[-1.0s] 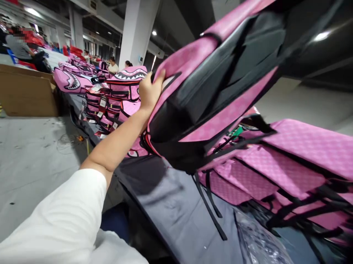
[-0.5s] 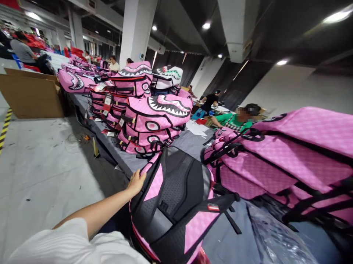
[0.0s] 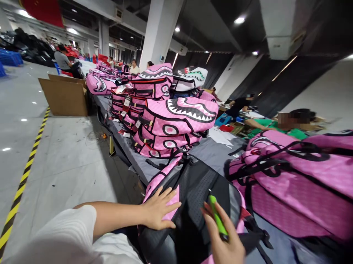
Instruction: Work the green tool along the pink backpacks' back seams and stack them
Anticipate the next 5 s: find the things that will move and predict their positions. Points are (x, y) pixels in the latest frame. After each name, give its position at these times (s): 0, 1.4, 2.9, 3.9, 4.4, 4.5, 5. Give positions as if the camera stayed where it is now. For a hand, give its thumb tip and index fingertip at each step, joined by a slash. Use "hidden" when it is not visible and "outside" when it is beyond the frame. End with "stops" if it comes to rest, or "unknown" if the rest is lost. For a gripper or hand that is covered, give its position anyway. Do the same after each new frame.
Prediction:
pink shark backpack with black back panel: (193, 213) (193, 219) (187, 193) (186, 192) (187, 189) (188, 187) (189, 186)
green pen-shaped tool: (218, 217) hidden (243, 248) (248, 247) (251, 243) (244, 238) (242, 235)
left hand: (176, 232)/(181, 205) (221, 228)/(222, 214) (216, 236)/(212, 224) stops

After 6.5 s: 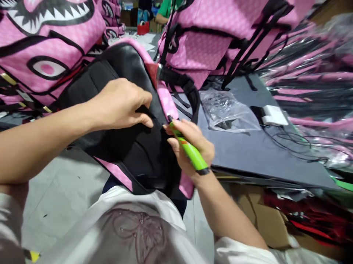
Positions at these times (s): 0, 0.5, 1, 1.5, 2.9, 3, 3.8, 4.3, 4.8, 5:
pink shark backpack with black back panel: (127, 121) (141, 153) (138, 153) (137, 155) (132, 145) (132, 145) (132, 146) (131, 145) (132, 150) (140, 152)
green pen-shaped tool: (189, 148) (165, 136) (143, 136) (152, 132) (143, 126) (145, 126) (142, 126) (145, 126) (142, 127) (139, 133)
left hand: (156, 120)/(145, 112) (143, 131)/(138, 125) (135, 119)/(137, 101) (133, 129)/(141, 96) (137, 118)/(144, 101) (136, 118)/(143, 101) (136, 118)/(143, 102) (135, 117)/(141, 102) (131, 124)/(139, 102) (119, 132)/(129, 100)
right hand: (169, 138)/(171, 120) (157, 132)/(150, 123) (138, 131)/(130, 125) (142, 131)/(146, 121) (142, 128)/(135, 128) (142, 128)/(134, 128) (141, 129)/(134, 127) (144, 129)/(134, 128) (139, 131)/(133, 129) (134, 136)/(128, 133)

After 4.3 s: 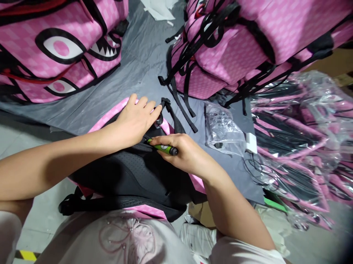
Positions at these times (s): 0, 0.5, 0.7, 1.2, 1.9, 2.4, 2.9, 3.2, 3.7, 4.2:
pink shark backpack with black back panel: (137, 165) (137, 172) (148, 178) (151, 182) (152, 178) (155, 179) (149, 175) (145, 172) stops
green pen-shaped tool: (163, 147) (160, 149) (159, 163) (146, 164) (140, 157) (136, 160) (118, 144) (117, 143) (118, 144) (120, 145)
left hand: (148, 125)/(162, 106) (139, 133)/(160, 105) (122, 143)/(149, 99) (109, 141)/(134, 107) (107, 137)/(123, 107) (102, 137)/(116, 101) (101, 134)/(115, 100) stops
right hand: (161, 150)/(147, 144) (155, 153)/(147, 147) (152, 165)/(144, 159) (137, 168)/(132, 163) (132, 160)/(128, 156) (129, 163)/(122, 157) (114, 149)/(105, 141) stops

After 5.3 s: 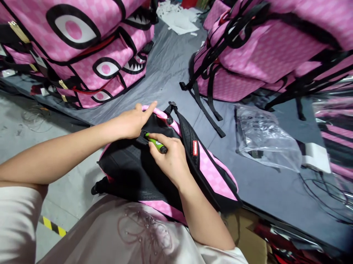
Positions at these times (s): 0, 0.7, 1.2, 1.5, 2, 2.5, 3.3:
pink shark backpack with black back panel: (165, 167) (167, 165) (154, 163) (155, 159) (155, 158) (154, 163) (158, 178)
green pen-shaped tool: (156, 143) (152, 141) (279, 159) hidden hidden hidden (160, 134)
left hand: (138, 128)/(155, 103) (138, 127)/(154, 102) (144, 121)/(154, 100) (141, 121)/(152, 102) (140, 118)/(145, 99) (143, 121)/(146, 98) (142, 143)/(138, 108)
right hand: (150, 143)/(145, 136) (147, 139)/(142, 134) (268, 154)/(268, 137) (254, 161)/(253, 151) (246, 157)/(246, 157) (263, 165)/(257, 162) (160, 135)/(155, 134)

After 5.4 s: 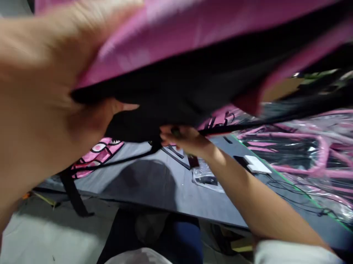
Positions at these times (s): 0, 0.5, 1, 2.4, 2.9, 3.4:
pink shark backpack with black back panel: (188, 66) (138, 112) (142, 129) (137, 118) stops
pink shark backpack with black back panel: (82, 122) (82, 122) (82, 122) hidden hidden (144, 183)
green pen-shaped tool: (175, 132) (167, 154) (162, 165) (187, 212) (183, 199) (193, 195)

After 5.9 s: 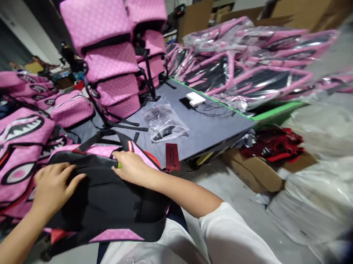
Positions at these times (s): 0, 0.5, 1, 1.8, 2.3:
pink shark backpack with black back panel: (108, 194) (91, 193) (80, 192) (80, 190) (82, 189)
green pen-shaped tool: (119, 164) (106, 175) (98, 156) (103, 153) (105, 150)
left hand: (80, 173)/(74, 169) (96, 171)/(92, 168) (97, 170)/(97, 168) stops
right hand: (112, 167)/(112, 160) (95, 175)/(97, 164) (88, 164)/(95, 155) (95, 158)/(101, 159) (96, 157)/(102, 159)

